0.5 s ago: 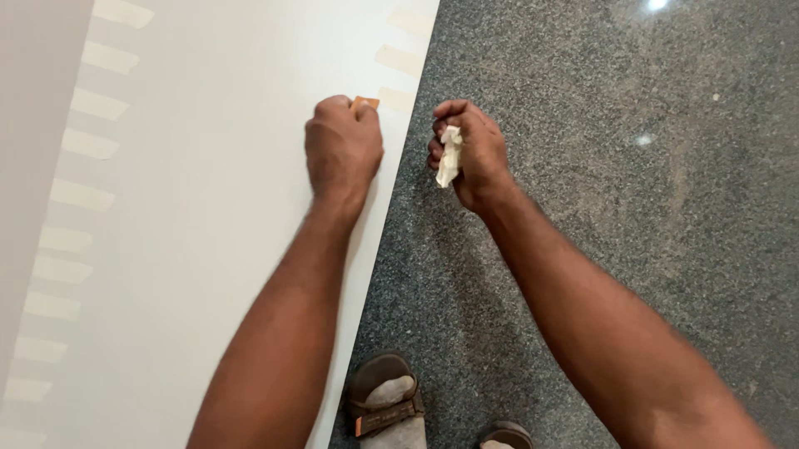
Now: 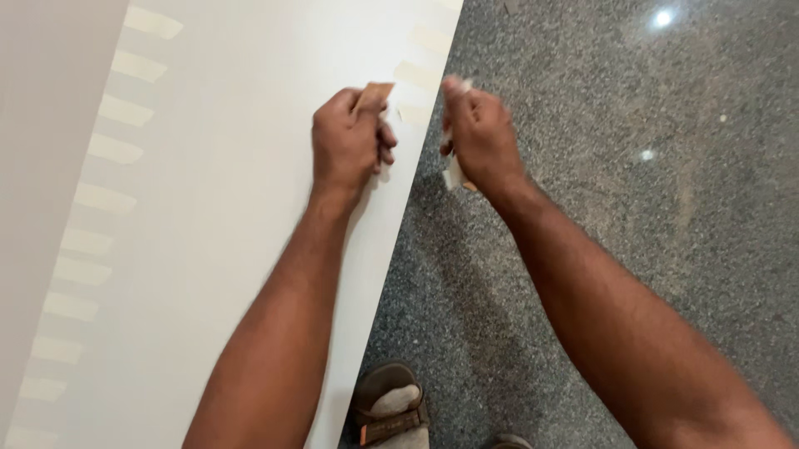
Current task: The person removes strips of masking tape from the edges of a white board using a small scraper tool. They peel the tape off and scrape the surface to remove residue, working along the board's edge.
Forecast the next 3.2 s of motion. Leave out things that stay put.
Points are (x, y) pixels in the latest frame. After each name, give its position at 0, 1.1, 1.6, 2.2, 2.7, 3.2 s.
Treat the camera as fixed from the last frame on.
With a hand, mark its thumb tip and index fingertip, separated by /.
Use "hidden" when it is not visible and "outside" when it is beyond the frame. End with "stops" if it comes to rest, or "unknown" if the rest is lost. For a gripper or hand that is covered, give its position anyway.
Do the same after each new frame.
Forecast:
small brown scraper: (375, 96) (337, 106) (340, 108) (338, 103) (332, 93) (336, 94)
crumpled wad of masking tape: (453, 165) (433, 177) (444, 170) (460, 161) (475, 167) (450, 190)
strip of masking tape: (416, 115) (416, 115) (388, 133) (412, 133) (416, 139) (424, 141)
left hand: (378, 97)/(389, 115) (337, 106)/(341, 118) (341, 107)/(344, 120) (339, 102)/(343, 113) (330, 94)/(336, 105) (336, 95)/(339, 107)
right hand: (450, 84)/(449, 123) (416, 139)/(420, 142) (394, 147)/(398, 133) (440, 125)/(449, 120) (479, 130)/(480, 129) (437, 136)/(438, 149)

